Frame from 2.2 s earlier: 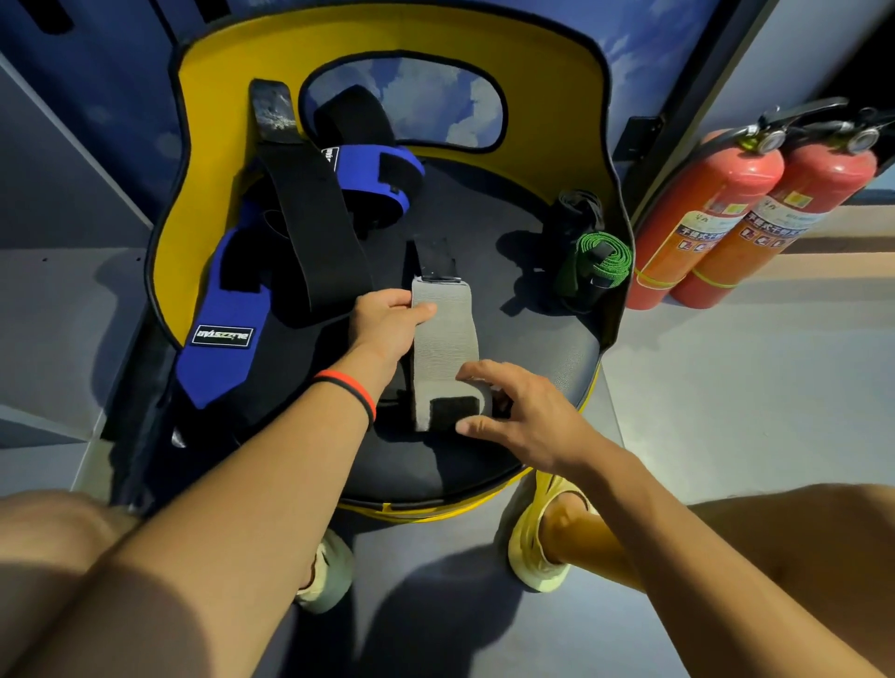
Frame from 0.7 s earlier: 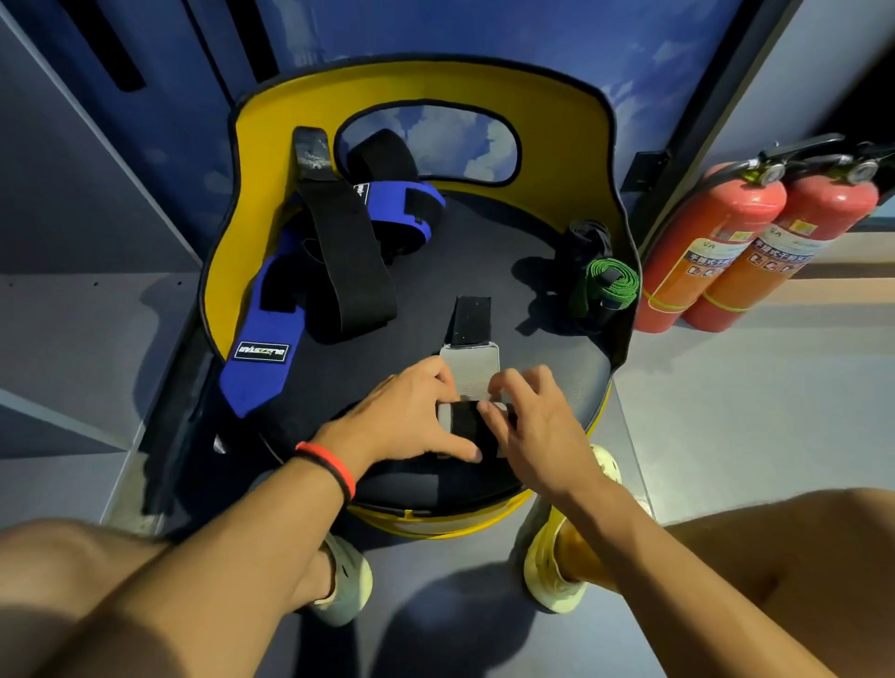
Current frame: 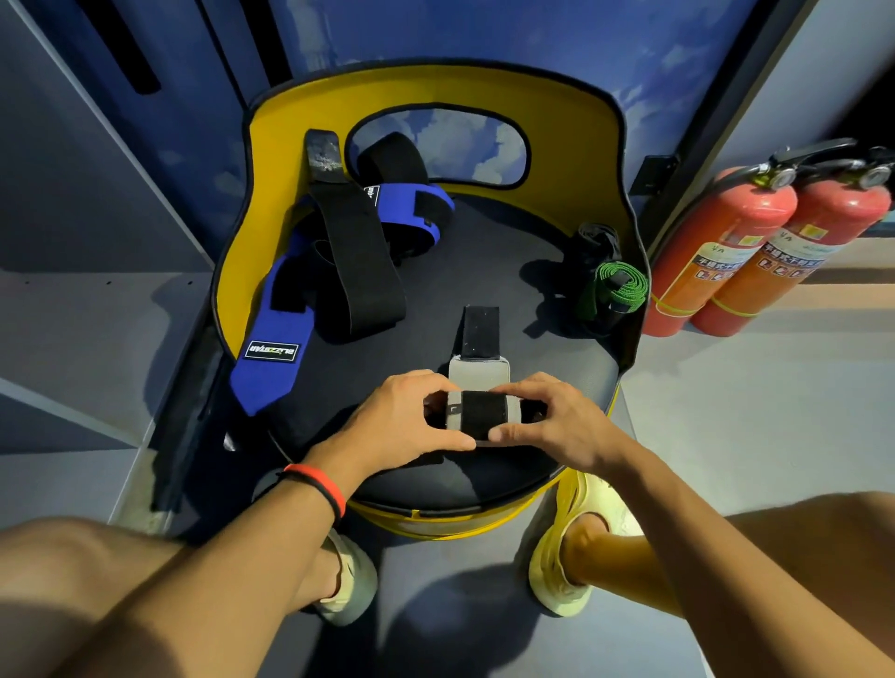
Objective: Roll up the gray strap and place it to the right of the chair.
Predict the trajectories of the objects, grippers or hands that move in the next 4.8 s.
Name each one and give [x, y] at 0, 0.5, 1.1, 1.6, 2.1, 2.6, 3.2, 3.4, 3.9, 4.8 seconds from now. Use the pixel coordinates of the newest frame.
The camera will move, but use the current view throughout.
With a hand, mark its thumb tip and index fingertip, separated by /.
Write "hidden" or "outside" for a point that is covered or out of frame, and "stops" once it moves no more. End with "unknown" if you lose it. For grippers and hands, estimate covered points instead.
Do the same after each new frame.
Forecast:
gray wrist strap with pink logo: [481, 403] [479, 418] [480, 407] [487, 414] [483, 395] [486, 375] [489, 365] [480, 354] [478, 349] [498, 263]
left hand: [473, 442]/[462, 402] [479, 399]/[453, 421] [463, 371]/[456, 367] [485, 452]/[476, 384] [482, 404]/[478, 375] [479, 341]/[467, 327] [488, 397]/[477, 318] [485, 392]/[469, 326] [489, 389]/[467, 318] [518, 292]/[483, 248]
right hand: [487, 432]/[488, 394] [491, 394]/[509, 410] [493, 437]/[496, 367] [500, 433]/[495, 405] [499, 383]/[502, 376] [482, 412]/[494, 340] [489, 392]/[505, 328] [486, 375]/[512, 318] [476, 382]/[497, 316] [536, 297]/[544, 260]

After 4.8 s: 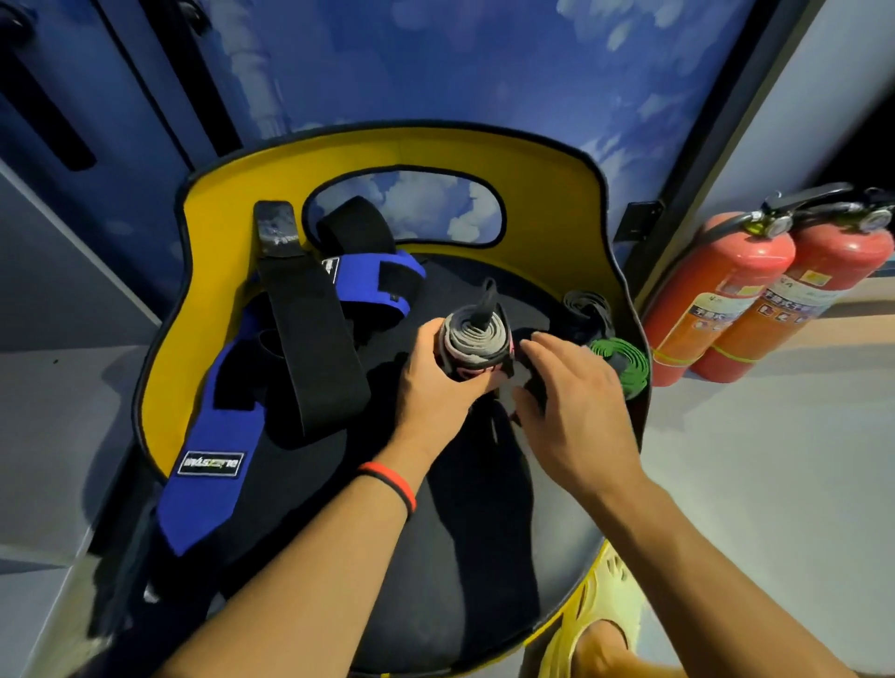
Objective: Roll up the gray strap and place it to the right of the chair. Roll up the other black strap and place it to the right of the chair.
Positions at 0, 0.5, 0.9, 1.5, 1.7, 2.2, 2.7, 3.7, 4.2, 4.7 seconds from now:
gray wrist strap with pink logo: [474, 343] [546, 276] [560, 283] stops
black wrist strap: [313, 343] [313, 343] [313, 343] [313, 343] [313, 343] [313, 343] [418, 408] [453, 471] stops
black strap with blue stripes: hidden hidden hidden hidden hidden [246, 361] [246, 361] [330, 377] [366, 386] [251, 349]
left hand: [499, 377]/[456, 327] [553, 309]/[523, 258] [563, 306]/[544, 248] [516, 325]/[528, 300] [446, 360]/[466, 337] [323, 389]/[266, 362] [391, 485]/[403, 428] [316, 401]/[302, 374] [349, 411]/[332, 379] [241, 338]/[232, 386]
right hand: [519, 389]/[526, 344] [559, 353]/[572, 313] [578, 351]/[581, 337] [550, 345]/[549, 327] [483, 359]/[481, 335] [345, 403]/[382, 363] [403, 366]/[404, 380] [439, 434]/[450, 418] [370, 442]/[398, 413] [439, 415]/[444, 398]

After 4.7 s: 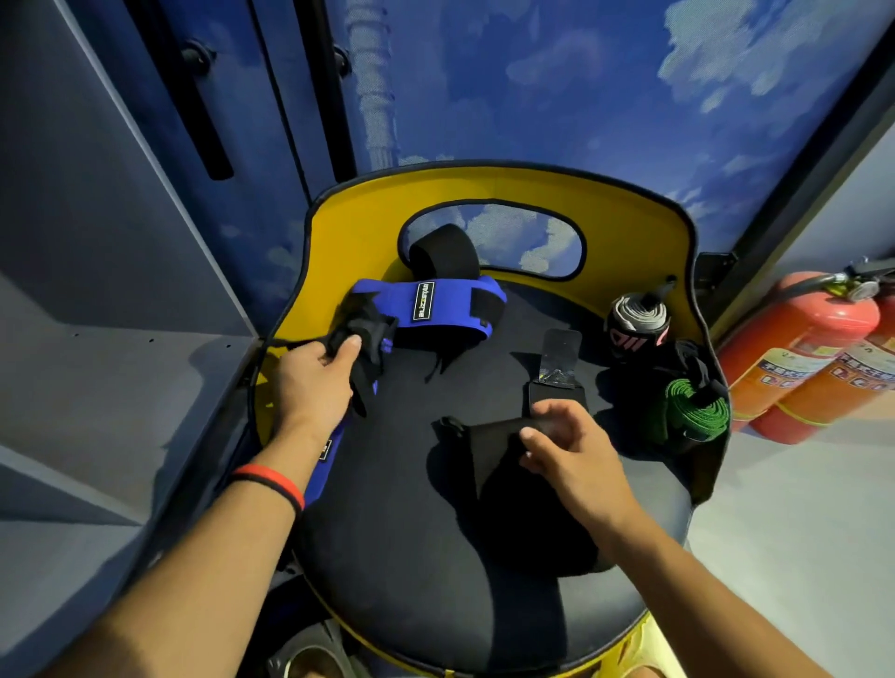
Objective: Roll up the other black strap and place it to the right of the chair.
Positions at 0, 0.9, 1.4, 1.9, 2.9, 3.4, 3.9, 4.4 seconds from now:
black wrist strap: [529, 482] [535, 487] [536, 494] [520, 468] [549, 444] [547, 475] [555, 471] [540, 452]
blue wrist strap: [435, 303] [435, 303] [435, 303] [435, 303] [435, 303] [435, 303] [435, 303] [460, 306]
black strap with blue stripes: [357, 350] [364, 379] stops
left hand: [352, 338]/[340, 381] [418, 474]/[497, 442] [528, 441]/[499, 397] [521, 396]/[494, 358] [544, 375]/[550, 348] [519, 403]/[526, 370] [528, 387]/[541, 361] [481, 355]/[467, 259]
right hand: [523, 432]/[529, 417] [560, 442]/[547, 422] [559, 465]/[551, 439] [550, 444]/[530, 491] [533, 523]/[573, 528] [515, 515]/[527, 459] [513, 529]/[518, 440] [495, 356]/[505, 326]

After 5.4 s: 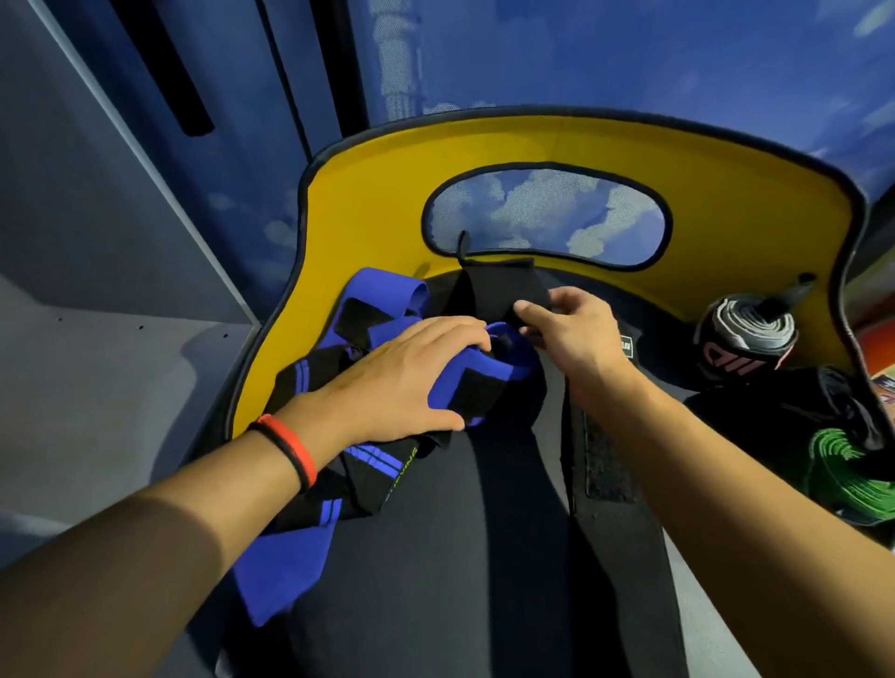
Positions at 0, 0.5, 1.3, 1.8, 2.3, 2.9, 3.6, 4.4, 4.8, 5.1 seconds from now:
black wrist strap: [501, 291] [581, 331] [510, 462] [500, 401] [490, 393] [543, 418] [525, 483] [626, 548] [620, 532] [629, 551]
blue wrist strap: [447, 356] [416, 303] [407, 272] [422, 308] [418, 293] [432, 283] [427, 301] stops
left hand: [464, 421]/[489, 349] [410, 342]/[434, 315] [433, 344]/[420, 289] [444, 371]/[403, 387] [421, 337]/[392, 329] [452, 320]/[424, 327] [520, 340]/[526, 321] [608, 336]/[604, 319] [607, 357]/[591, 355] [611, 373]/[608, 361]
right hand: [512, 305]/[527, 309] [621, 321]/[617, 330] [540, 520]/[570, 527] [490, 331]/[512, 320] [512, 317]/[517, 330] [580, 346]/[576, 368] [533, 619]/[519, 578] [651, 578]/[631, 606] [645, 563]/[692, 588] [644, 480]/[663, 461]

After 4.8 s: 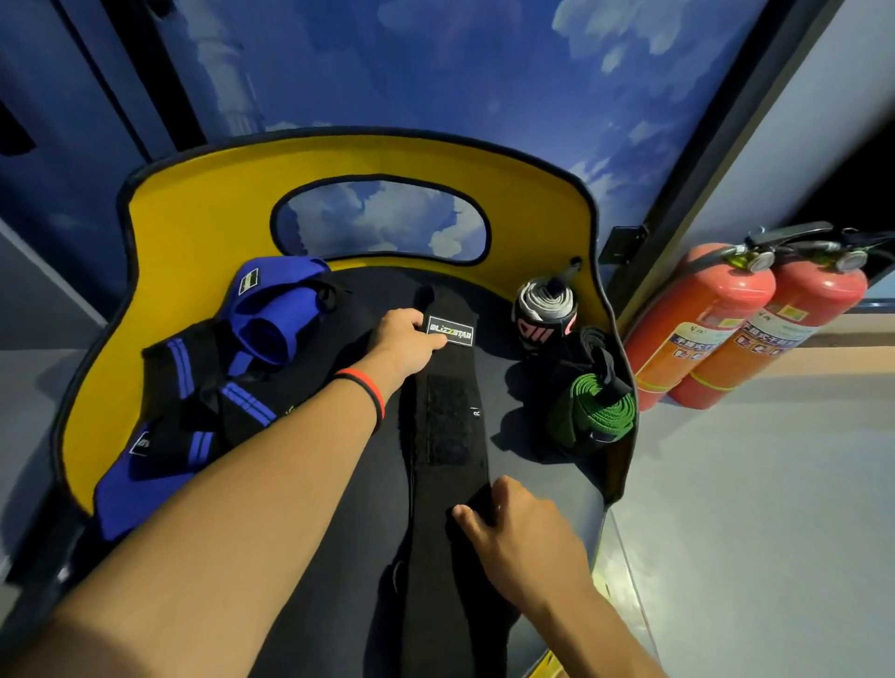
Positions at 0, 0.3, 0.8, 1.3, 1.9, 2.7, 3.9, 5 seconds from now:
black wrist strap: hidden hidden [437, 554] [417, 556] [419, 555] [414, 557] [432, 439] [415, 418]
black wrist strap: [450, 482] [443, 493] [431, 549] [412, 552] [413, 550] [407, 553] [431, 439] [414, 418]
left hand: [444, 340]/[433, 340] [429, 351]/[427, 341] [392, 397]/[401, 329] [352, 337]/[358, 340] [377, 364]/[365, 289] [390, 369]/[385, 309] [395, 305]/[386, 301] [392, 324]/[392, 313]
right hand: [457, 500]/[493, 513] [441, 431]/[457, 414] [377, 359]/[427, 348] [354, 389]/[397, 352] [355, 402]/[392, 326] [346, 409]/[339, 334] [423, 370]/[448, 378] [375, 425]/[422, 385]

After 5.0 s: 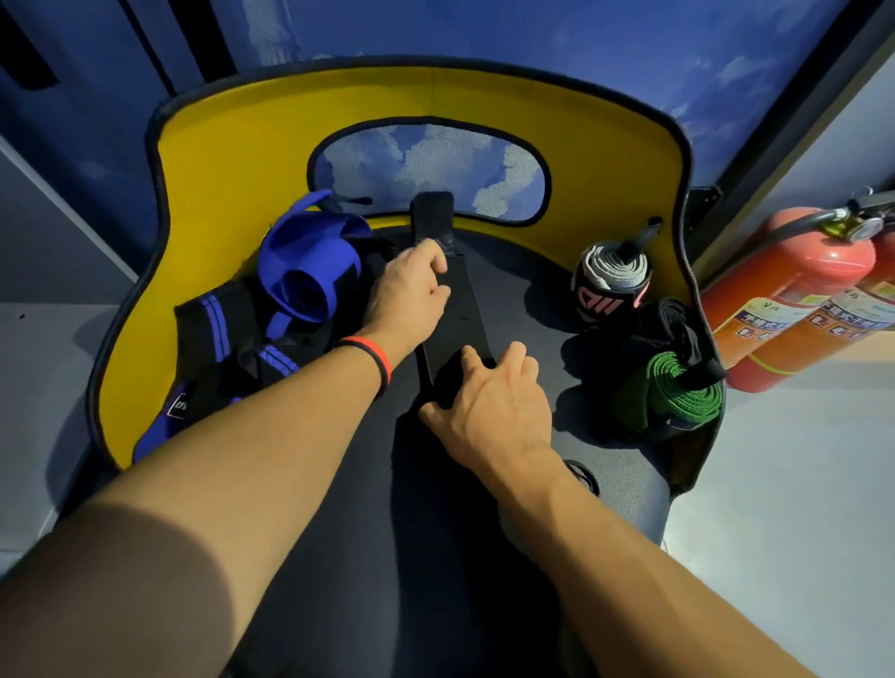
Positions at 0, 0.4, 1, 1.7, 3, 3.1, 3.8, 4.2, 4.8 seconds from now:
black wrist strap: [461, 391] [463, 404] [472, 438] [463, 428] [467, 450] [467, 447] [468, 468] [471, 464] [473, 493]
black wrist strap: [461, 391] [463, 404] [472, 438] [463, 428] [467, 450] [467, 447] [468, 468] [471, 464] [473, 493]
left hand: [438, 288]/[439, 276] [452, 336]/[453, 308] [472, 361]/[449, 319] [479, 356]/[451, 341] [493, 531]/[470, 461] [491, 538]/[470, 485] [502, 635]/[469, 491] [498, 641]/[476, 506] outside
right hand: [422, 398]/[470, 356] [433, 448]/[477, 387] [445, 540]/[502, 456] [427, 526]/[488, 462] [561, 658]/[521, 640] [535, 674]/[506, 642] outside outside outside

